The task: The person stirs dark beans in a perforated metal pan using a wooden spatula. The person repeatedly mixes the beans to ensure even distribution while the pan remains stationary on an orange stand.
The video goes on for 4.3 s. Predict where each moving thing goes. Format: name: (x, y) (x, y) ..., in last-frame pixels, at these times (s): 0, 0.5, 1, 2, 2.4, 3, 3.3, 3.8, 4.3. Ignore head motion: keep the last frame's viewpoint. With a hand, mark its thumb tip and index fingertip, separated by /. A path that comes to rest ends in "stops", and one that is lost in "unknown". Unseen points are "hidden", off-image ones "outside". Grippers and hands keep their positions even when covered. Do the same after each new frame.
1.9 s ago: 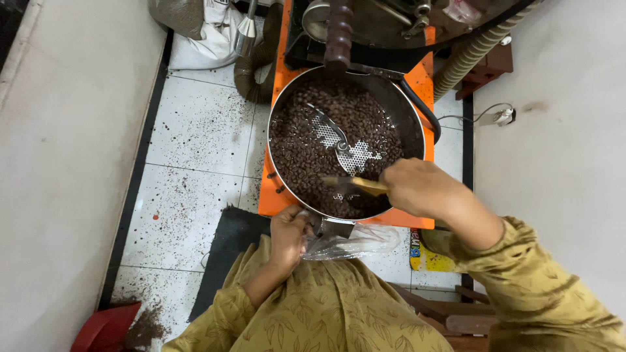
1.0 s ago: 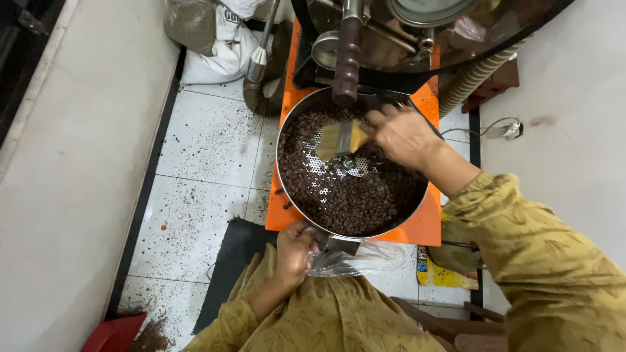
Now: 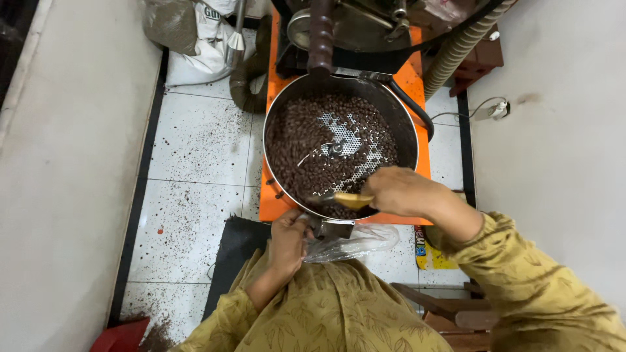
wooden-handled brush: (340, 199) (350, 189) (324, 186) (363, 190) (358, 183) (349, 203) (349, 205) (328, 200) (357, 114)
right hand: (366, 192)/(375, 207) (390, 181)/(388, 195) (359, 182)/(334, 174) (397, 185)/(396, 200) (396, 178)/(403, 191) (379, 195)/(384, 207) (374, 193)/(385, 209) (356, 201)/(366, 211) (396, 123)/(404, 127)

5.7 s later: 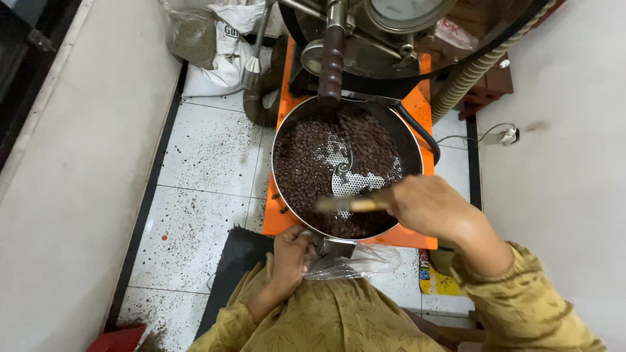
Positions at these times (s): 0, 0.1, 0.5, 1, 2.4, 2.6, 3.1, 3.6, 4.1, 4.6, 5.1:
wooden-handled brush: (350, 204) (333, 172) (329, 207) (343, 126) (351, 221) (338, 194) (361, 215) (327, 131) (373, 202) (355, 212) (350, 224)
right hand: (391, 200)/(397, 219) (372, 180)/(378, 190) (376, 205)/(365, 214) (377, 136)/(359, 119) (391, 221)/(389, 234) (379, 198)/(386, 213) (404, 221)/(407, 225) (363, 145)/(360, 142) (409, 208)/(412, 217) (383, 213)/(391, 229) (384, 215)/(392, 229)

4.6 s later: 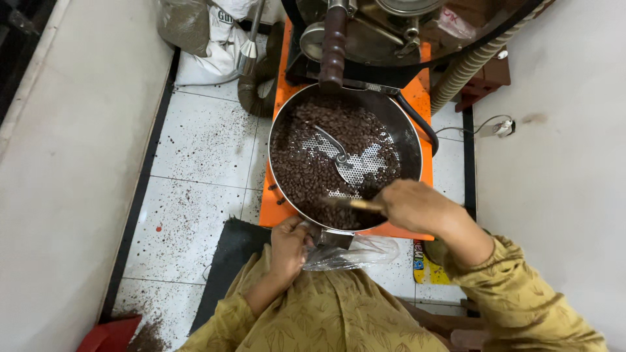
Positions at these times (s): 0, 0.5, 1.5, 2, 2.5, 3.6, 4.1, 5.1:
wooden-handled brush: (352, 203) (347, 216) (371, 194) (364, 200) (352, 213) (366, 128) (354, 212) (341, 194)
right hand: (380, 205)/(388, 220) (381, 207)/(389, 221) (406, 198)/(409, 206) (389, 189)/(395, 203) (377, 204)/(381, 210) (401, 141)/(401, 139) (392, 218)/(395, 225) (379, 199)/(388, 212)

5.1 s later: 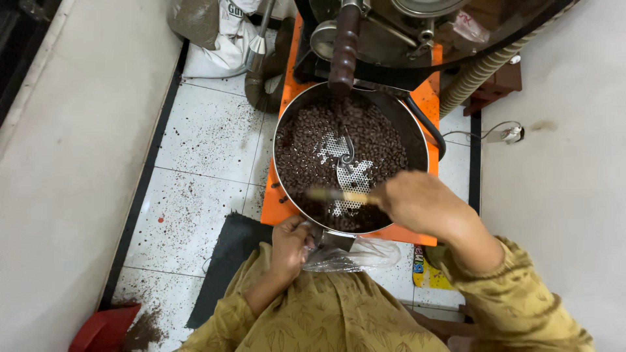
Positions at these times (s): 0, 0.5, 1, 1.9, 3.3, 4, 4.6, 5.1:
wooden-handled brush: (342, 196) (357, 222) (324, 121) (370, 186) (379, 136) (360, 208) (358, 207) (334, 214)
right hand: (381, 203)/(389, 216) (400, 216)/(401, 230) (366, 135)/(348, 122) (412, 191)/(414, 203) (407, 147)/(407, 147) (401, 212)/(403, 227) (400, 213)/(400, 230) (371, 221)/(377, 234)

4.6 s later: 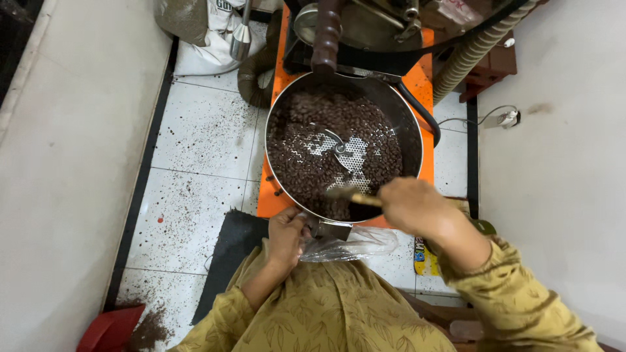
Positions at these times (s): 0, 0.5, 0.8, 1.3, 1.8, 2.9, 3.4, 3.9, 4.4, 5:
wooden-handled brush: (352, 196) (328, 204) (318, 168) (373, 130) (348, 204) (360, 192) (339, 203) (308, 130) (380, 173) (348, 204)
right hand: (394, 200)/(395, 217) (366, 209)/(372, 222) (365, 172)/(345, 168) (402, 141)/(408, 145) (383, 202)/(382, 215) (395, 187)/(396, 206) (376, 210)/(381, 218) (347, 133)/(347, 139) (418, 180)/(421, 189) (385, 196)/(385, 214)

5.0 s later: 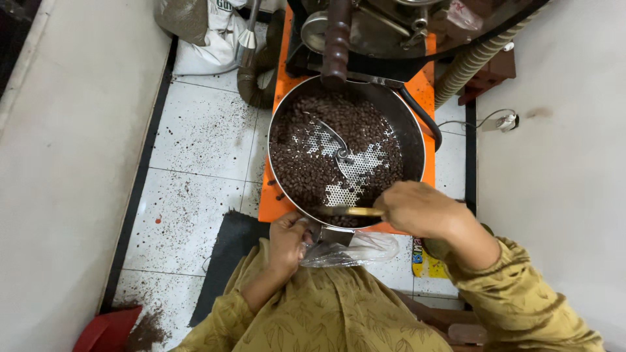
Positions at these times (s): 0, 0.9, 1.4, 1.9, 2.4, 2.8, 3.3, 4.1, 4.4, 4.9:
wooden-handled brush: (348, 211) (307, 142) (377, 180) (362, 188) (346, 215) (343, 213) (332, 122) (360, 213) (372, 191) (353, 216)
right hand: (386, 203)/(386, 221) (349, 143)/(347, 146) (415, 190)/(417, 197) (396, 187)/(397, 205) (380, 205)/(383, 222) (378, 204)/(383, 214) (366, 133)/(369, 136) (394, 206)/(398, 224) (408, 197)/(412, 213) (391, 209)/(392, 226)

